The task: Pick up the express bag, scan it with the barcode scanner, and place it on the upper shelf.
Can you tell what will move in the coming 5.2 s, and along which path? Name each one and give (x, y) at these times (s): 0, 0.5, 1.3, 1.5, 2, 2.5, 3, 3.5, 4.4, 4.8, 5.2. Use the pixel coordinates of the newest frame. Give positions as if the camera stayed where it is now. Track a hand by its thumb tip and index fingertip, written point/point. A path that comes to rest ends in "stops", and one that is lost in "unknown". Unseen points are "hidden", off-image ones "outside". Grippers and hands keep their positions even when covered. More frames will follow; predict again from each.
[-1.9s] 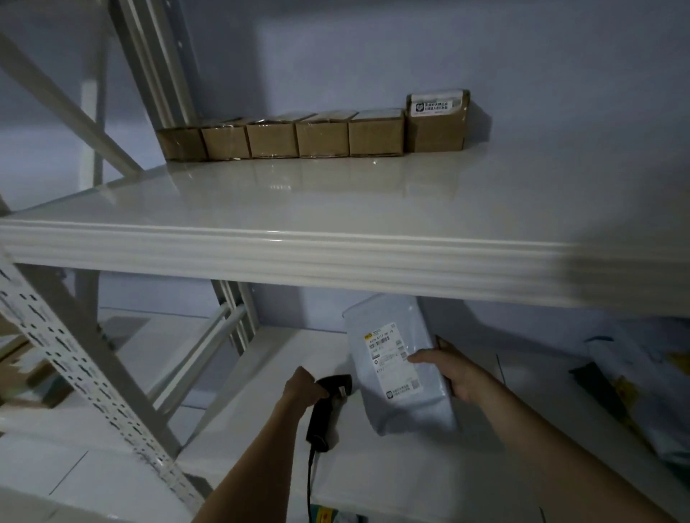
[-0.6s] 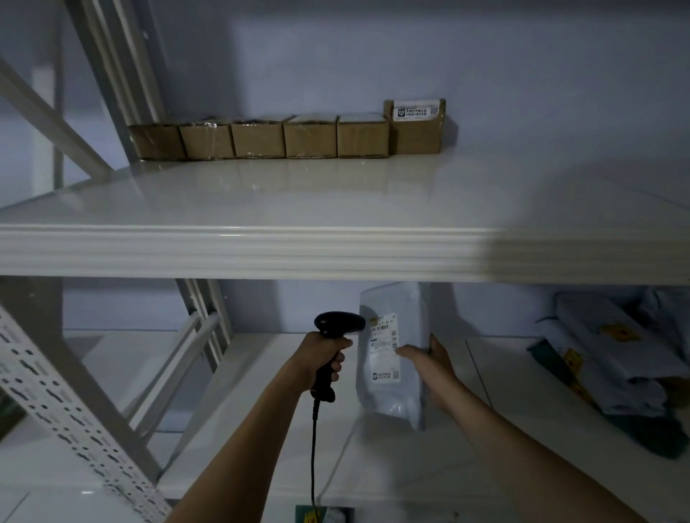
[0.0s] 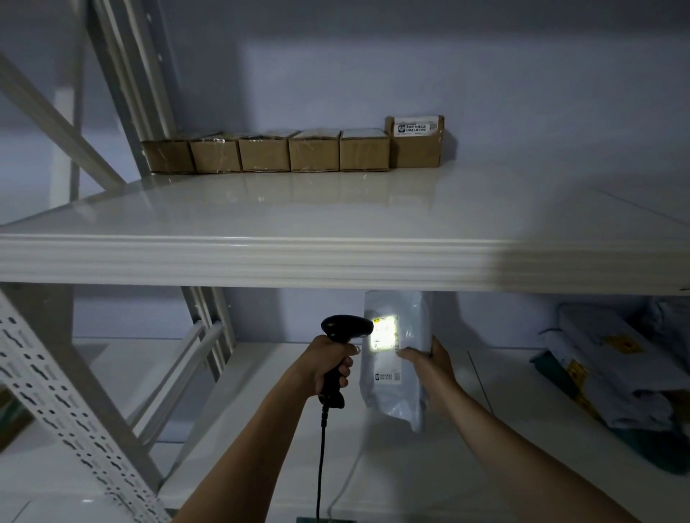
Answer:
black corded barcode scanner: (336, 354) (333, 352) (329, 416) (326, 417) (335, 414) (339, 416) hidden hidden hidden hidden hidden
wide gray express bag with white label: (396, 356) (395, 357) (412, 375) (408, 377) (398, 382) (405, 393) (449, 375) (562, 327) (530, 160) (516, 191) (507, 195)
left hand: (355, 354)/(358, 348) (351, 351)/(351, 350) (338, 412)/(322, 418) (331, 413)/(312, 415) (343, 402)/(335, 386) (407, 429)/(397, 404) (492, 455)/(471, 402) outside (679, 108)/(612, 97) (623, 166)/(543, 156) (610, 192)/(511, 176)
right hand: (399, 351)/(408, 339) (398, 353)/(408, 341) (420, 372)/(421, 356) (422, 372)/(417, 356) (428, 386)/(412, 364) (464, 427)/(438, 391) (592, 459)/(556, 398) outside outside (626, 147)/(622, 161) (637, 200)/(635, 181)

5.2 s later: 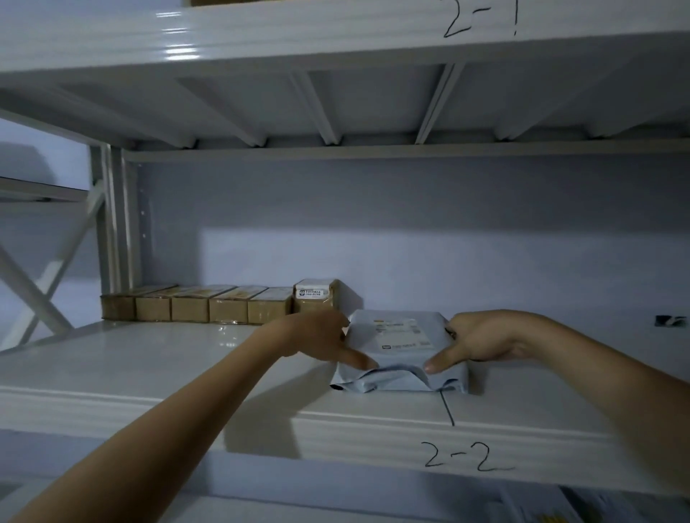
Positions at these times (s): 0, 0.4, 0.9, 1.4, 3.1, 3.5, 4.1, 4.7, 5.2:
wide gray express bag with white label: (399, 347) (380, 323) (373, 318) (374, 324) stops
left hand: (382, 368)/(350, 342) (355, 335)/(339, 335) (351, 330)/(330, 324) (388, 310)/(366, 305) outside unknown
right hand: (433, 371)/(432, 354) (396, 348)/(402, 327) (392, 340)/(393, 321) (413, 314)/(431, 302) outside unknown

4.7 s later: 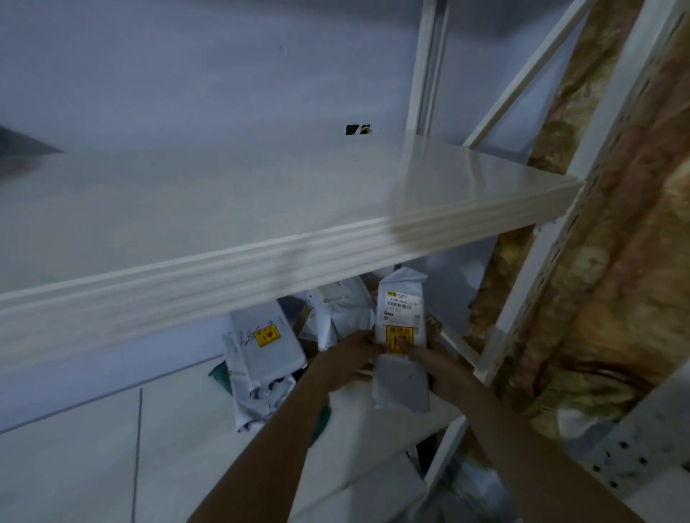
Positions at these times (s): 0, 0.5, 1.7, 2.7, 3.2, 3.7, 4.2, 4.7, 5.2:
narrow gray express bag with yellow sticker: (400, 340) (355, 383) outside outside outside outside outside outside outside
left hand: (390, 343)/(391, 340) (346, 393)/(342, 376) outside outside outside outside outside outside outside
right hand: (396, 340)/(393, 331) (349, 391)/(345, 368) outside outside outside outside outside outside outside

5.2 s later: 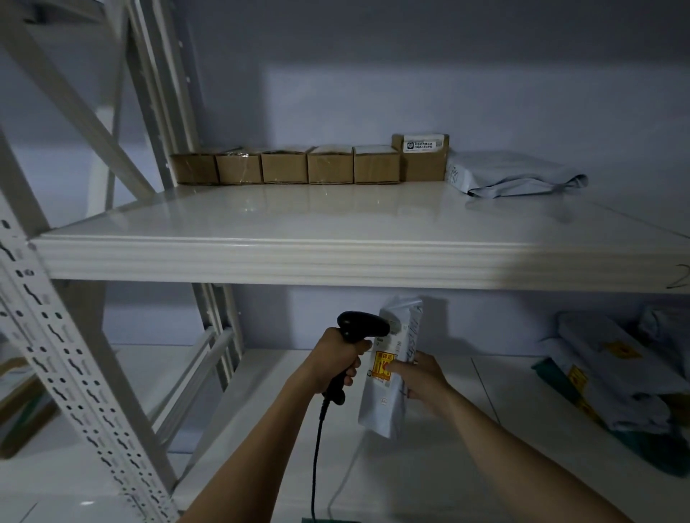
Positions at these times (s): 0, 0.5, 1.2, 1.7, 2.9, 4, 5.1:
black corded barcode scanner: (348, 352) (352, 354) (343, 385) (343, 421) (334, 407) stops
narrow gray express bag with yellow sticker: (390, 367) (397, 368) (406, 374) (423, 380) (472, 395) outside (689, 146)
left hand: (368, 344)/(364, 352) (371, 345)/(372, 344) (354, 386)/(354, 382) (350, 412)/(344, 423) (471, 413)/(464, 382) outside (686, 132)/(665, 125)
right hand: (387, 366)/(388, 358) (394, 369)/(396, 360) (404, 374)/(407, 367) (420, 382)/(421, 375) (481, 421)/(471, 382) outside outside

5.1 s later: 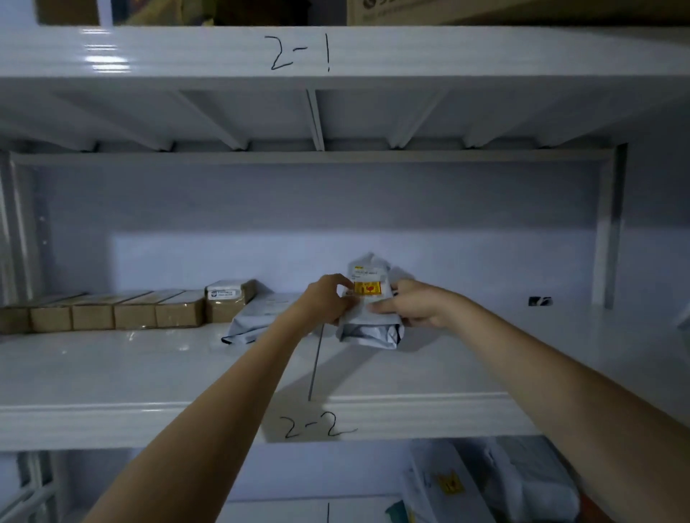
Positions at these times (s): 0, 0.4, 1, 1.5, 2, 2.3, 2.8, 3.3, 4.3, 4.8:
narrow gray express bag with yellow sticker: (370, 302) (357, 324) (341, 311) (349, 309) (339, 316) stops
gray express bag with yellow stickers on both sides: (447, 483) (447, 483) (447, 483) (447, 483) (447, 483) (447, 483) (447, 483) (447, 483) (452, 491) (432, 518)
left hand: (355, 294)/(353, 287) (350, 332)/(336, 326) (327, 325)/(320, 308) (343, 320)/(332, 300) (468, 350)/(473, 348) (621, 476)/(630, 483) (486, 516)/outside (438, 486)/(443, 482) (445, 510)/(436, 510) outside/(412, 506)
right hand: (369, 309)/(366, 303) (356, 339)/(351, 335) (339, 333)/(345, 319) (346, 329)/(358, 318) (501, 359)/(497, 339) outside (595, 518)/outside (502, 501)/(499, 516) (461, 498)/(462, 499) outside

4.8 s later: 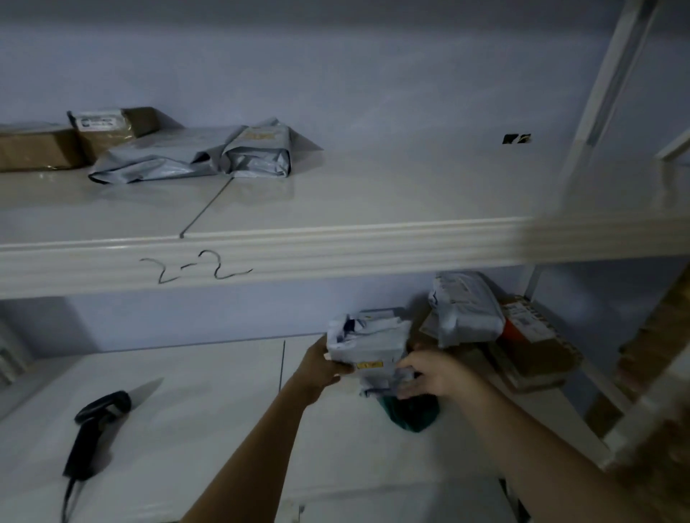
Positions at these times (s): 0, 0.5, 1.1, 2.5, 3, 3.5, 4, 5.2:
black corded barcode scanner: (93, 431) (93, 431) (93, 431) (93, 431) (93, 431) (97, 434) (46, 421) (21, 399)
gray express bag with yellow stickers on both sides: (369, 349) (351, 410) (233, 464) (81, 399) (112, 384) (139, 394) (146, 399) (130, 399)
left hand: (355, 370)/(349, 342) (305, 389)/(303, 373) (203, 451)/(199, 434) (56, 392)/(78, 396) (52, 430)/(44, 441) (98, 439)/(93, 442) (61, 429)/(62, 421) (38, 395)/(44, 396)
right hand: (392, 370)/(388, 358) (369, 391)/(364, 383) (243, 512)/(277, 457) (69, 403)/(86, 387) (101, 381)/(117, 372) (136, 386)/(148, 383) (137, 397)/(155, 388) (115, 402)/(142, 388)

